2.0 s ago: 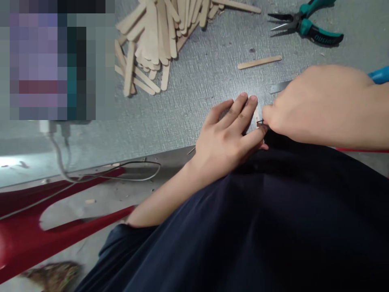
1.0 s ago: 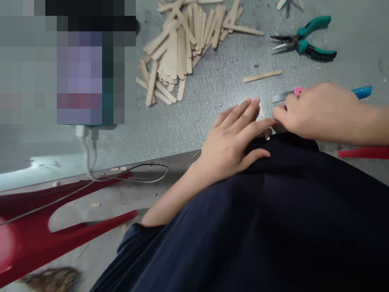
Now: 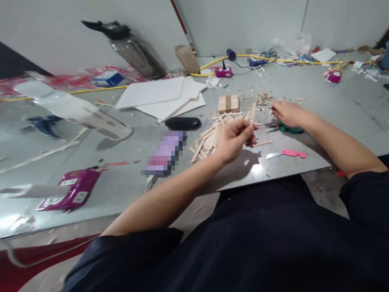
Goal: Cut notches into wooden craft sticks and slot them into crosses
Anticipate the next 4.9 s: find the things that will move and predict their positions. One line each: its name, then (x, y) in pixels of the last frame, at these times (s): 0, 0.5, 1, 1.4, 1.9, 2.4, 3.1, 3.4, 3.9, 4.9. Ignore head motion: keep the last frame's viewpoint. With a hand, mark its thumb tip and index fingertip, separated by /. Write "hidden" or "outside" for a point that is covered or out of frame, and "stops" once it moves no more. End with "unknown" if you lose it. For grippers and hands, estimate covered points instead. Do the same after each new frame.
notched wooden craft stick: (253, 114) (248, 115) (251, 118) (253, 129) (254, 131) (255, 131) (255, 132) (255, 140) (239, 121) (256, 139)
teal-handled pliers: (282, 127) (280, 123) (273, 116) (267, 127) (266, 132) (266, 134) (267, 135) (268, 139) (268, 134) (268, 139)
left hand: (259, 128)/(254, 133) (251, 126)/(249, 130) (245, 123)/(244, 129) (247, 130)/(241, 136) (247, 132)/(242, 137) (244, 134)/(243, 139) (246, 133)/(241, 139) (251, 140)/(244, 145) (238, 129)/(230, 137) (248, 139)/(243, 144)
right hand: (272, 111)/(271, 112) (282, 134)/(280, 123) (278, 123)/(274, 119) (267, 131)/(259, 124) (267, 138)/(259, 130) (269, 139)/(258, 131) (269, 140)/(261, 134) (269, 145)/(261, 138) (268, 141)/(259, 134) (268, 146)/(259, 137)

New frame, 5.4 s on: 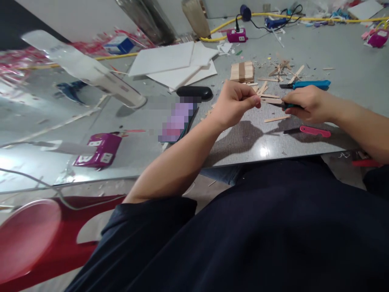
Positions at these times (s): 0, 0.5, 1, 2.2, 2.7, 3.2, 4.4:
notched wooden craft stick: (270, 100) (267, 105) (268, 110) (270, 103) (269, 92) (275, 111) (264, 118)
blue utility knife: (307, 84) (307, 84) (307, 84) (307, 84) (307, 84) (299, 85) (281, 117)
left hand: (262, 102)/(256, 108) (257, 106)/(254, 112) (254, 109)/(255, 113) (258, 106)/(256, 111) (265, 96)/(256, 103) (265, 116)/(264, 117) (254, 125)/(253, 129)
right hand: (285, 113)/(280, 110) (278, 112)/(272, 108) (279, 115)/(274, 110) (273, 112)/(279, 108) (276, 105)/(282, 101) (292, 89)/(301, 87) (274, 120)/(287, 119)

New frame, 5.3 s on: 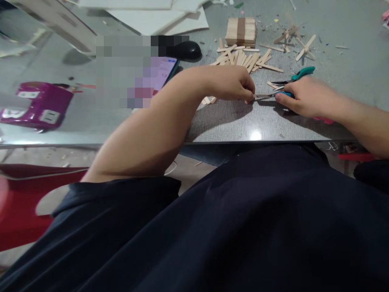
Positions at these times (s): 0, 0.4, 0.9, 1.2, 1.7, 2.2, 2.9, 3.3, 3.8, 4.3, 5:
notched wooden craft stick: (263, 97) (262, 97) (262, 98) (262, 98) (259, 100) (260, 100) (261, 100) (260, 99) (258, 98) (255, 94) (257, 95)
blue utility knife: (284, 96) (286, 94) (288, 95) (292, 96) (292, 96) (286, 98) (284, 99) (285, 100) (286, 99) (287, 98) (292, 97)
left hand: (250, 103)/(251, 106) (252, 102)/(245, 106) (250, 102)/(242, 105) (251, 104)/(240, 104) (248, 104)/(240, 108) (249, 107)/(243, 111) (248, 107)/(244, 110) (247, 105)/(240, 109) (249, 107)/(241, 111) (244, 100)/(237, 107) (243, 103)/(238, 107)
right hand: (273, 98)/(287, 105) (266, 92)/(284, 106) (267, 94)/(291, 105) (265, 94)/(292, 105) (270, 98)/(291, 107) (269, 102)/(283, 108) (268, 104)/(290, 106) stops

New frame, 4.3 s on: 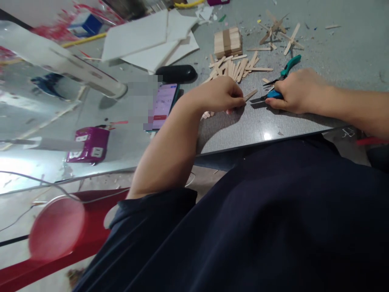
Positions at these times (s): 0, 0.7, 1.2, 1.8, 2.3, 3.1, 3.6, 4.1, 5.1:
notched wooden craft stick: (250, 96) (252, 96) (246, 50) (262, 71) (267, 68) (269, 76) (277, 92) (278, 102) (279, 111)
blue utility knife: (274, 95) (276, 93) (284, 72) (286, 81) (287, 84) (285, 91) (291, 96) (292, 93) (294, 91)
left hand: (241, 104)/(236, 111) (241, 107)/(237, 111) (254, 74)/(240, 88) (266, 98)/(252, 104) (272, 99)/(251, 106) (261, 101)/(247, 106) (260, 113)/(249, 116) (260, 115)/(255, 118) (268, 120)/(257, 121)
right hand: (263, 104)/(286, 98) (263, 105)/(288, 95) (281, 69)/(299, 83) (282, 81)/(300, 90) (282, 80)/(293, 100) (283, 81)/(296, 103) (287, 91)/(298, 105) (291, 99)/(300, 102) (291, 102)/(300, 94)

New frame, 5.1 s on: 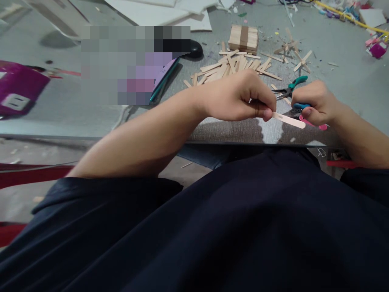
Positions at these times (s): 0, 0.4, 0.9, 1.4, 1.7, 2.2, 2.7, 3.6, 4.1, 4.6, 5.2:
notched wooden craft stick: (288, 120) (290, 117) (290, 121) (291, 121) (291, 121) (290, 123) (288, 122) (296, 106) (291, 96) (292, 96) (294, 97)
blue utility knife: (300, 107) (300, 108) (301, 108) (301, 108) (302, 108) (301, 109) (300, 108) (303, 100) (304, 94) (303, 98) (302, 103)
left hand: (277, 125)/(263, 124) (271, 120)/(263, 122) (269, 106)/(266, 115) (275, 106)/(269, 116) (281, 107)/(270, 117) (278, 109)/(269, 118) (276, 110)/(270, 120) (288, 91)/(276, 101) unknown
right hand: (298, 116)/(302, 111) (299, 116)/(300, 113) (297, 118)/(299, 113) (298, 119)/(305, 113) (299, 119)/(306, 111) (299, 120)/(304, 112) (298, 120)/(303, 112) (305, 106)/(307, 107) (308, 100)/(307, 104) unknown

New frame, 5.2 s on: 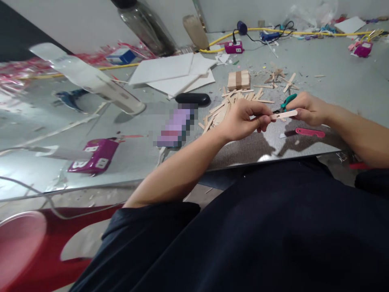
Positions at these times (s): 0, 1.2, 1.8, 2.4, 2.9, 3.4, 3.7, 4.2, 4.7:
notched wooden craft stick: (284, 115) (291, 122) (290, 134) (289, 134) (293, 135) (203, 70) (269, 112) (285, 129) (293, 121)
blue utility knife: (294, 117) hidden (299, 119) (297, 119) (297, 120) (313, 86) (302, 98) (300, 113) (299, 111)
left hand: (277, 123)/(271, 124) (282, 127)/(274, 133) (277, 132)/(275, 138) (273, 130)/(272, 138) (285, 133)/(276, 141) (234, 107)/(231, 114) (265, 109)/(254, 118) (268, 125)/(270, 130) (278, 127)/(273, 134)

